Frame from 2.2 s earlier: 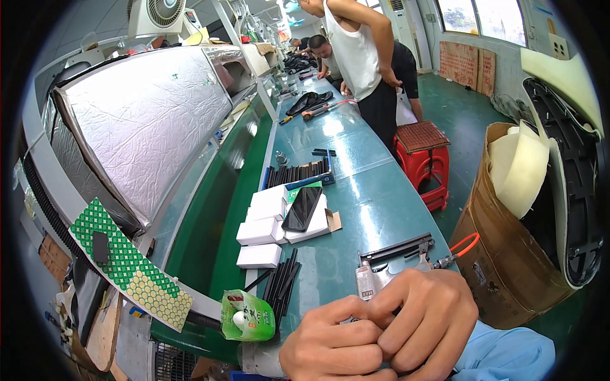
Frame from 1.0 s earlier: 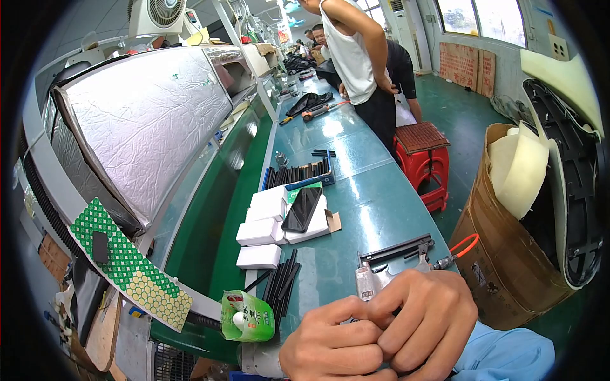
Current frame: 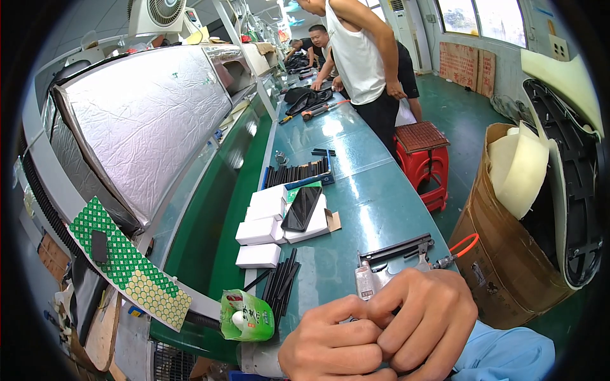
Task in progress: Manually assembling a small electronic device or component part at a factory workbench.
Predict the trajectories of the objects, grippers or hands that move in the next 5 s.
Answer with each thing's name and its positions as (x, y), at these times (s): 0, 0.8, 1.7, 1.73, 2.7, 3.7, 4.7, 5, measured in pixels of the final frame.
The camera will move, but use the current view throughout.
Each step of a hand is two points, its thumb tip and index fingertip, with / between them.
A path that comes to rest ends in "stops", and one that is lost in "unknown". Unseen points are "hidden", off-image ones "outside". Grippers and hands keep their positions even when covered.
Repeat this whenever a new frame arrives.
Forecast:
right hand: outside/(414, 369) (354, 366)/(382, 362) outside/(410, 372) outside/(410, 373) outside/(411, 371) outside/(412, 368) stops

